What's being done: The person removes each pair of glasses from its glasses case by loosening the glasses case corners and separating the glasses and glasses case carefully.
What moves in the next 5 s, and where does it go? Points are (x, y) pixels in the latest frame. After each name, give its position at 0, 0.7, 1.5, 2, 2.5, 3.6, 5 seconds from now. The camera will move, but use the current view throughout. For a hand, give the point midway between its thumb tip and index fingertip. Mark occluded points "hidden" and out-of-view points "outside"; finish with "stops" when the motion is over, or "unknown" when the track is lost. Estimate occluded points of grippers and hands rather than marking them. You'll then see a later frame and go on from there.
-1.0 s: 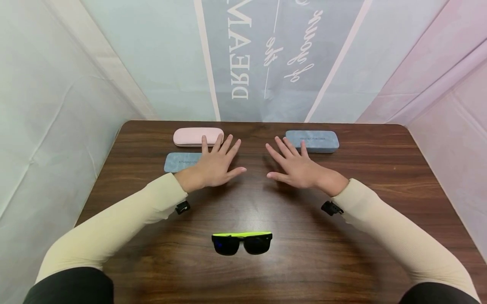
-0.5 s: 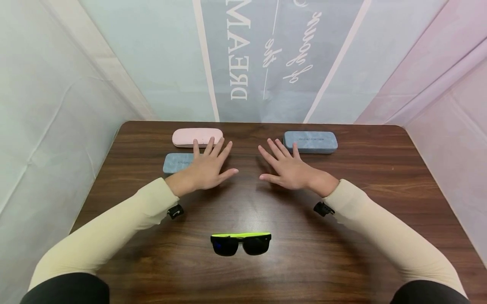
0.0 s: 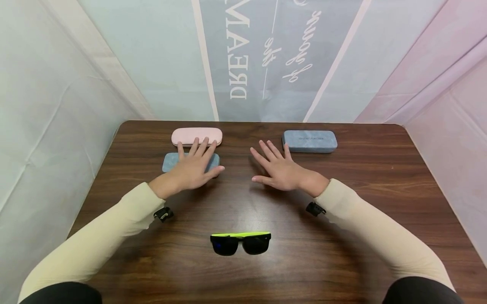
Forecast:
left hand: (222, 154) (205, 155) (189, 159) (184, 161) stops

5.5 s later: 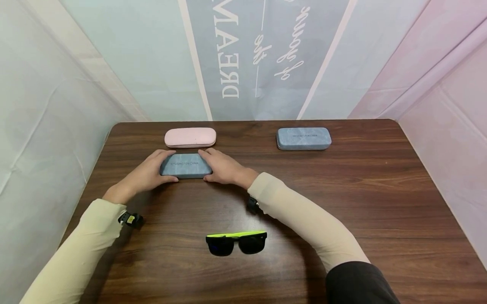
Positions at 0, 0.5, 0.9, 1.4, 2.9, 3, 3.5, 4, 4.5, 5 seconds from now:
blue glasses case: (186, 165) (188, 166) (191, 166) (198, 167) (225, 162) (227, 163) (238, 164) (247, 169) stops
left hand: (177, 165) (179, 166) (182, 166) (189, 167) (215, 163) (217, 164) (227, 164) (237, 168) (242, 169) (242, 169)
right hand: (202, 164) (204, 164) (207, 164) (215, 165) (242, 161) (243, 161) (254, 163) (262, 167) (266, 168) (267, 168)

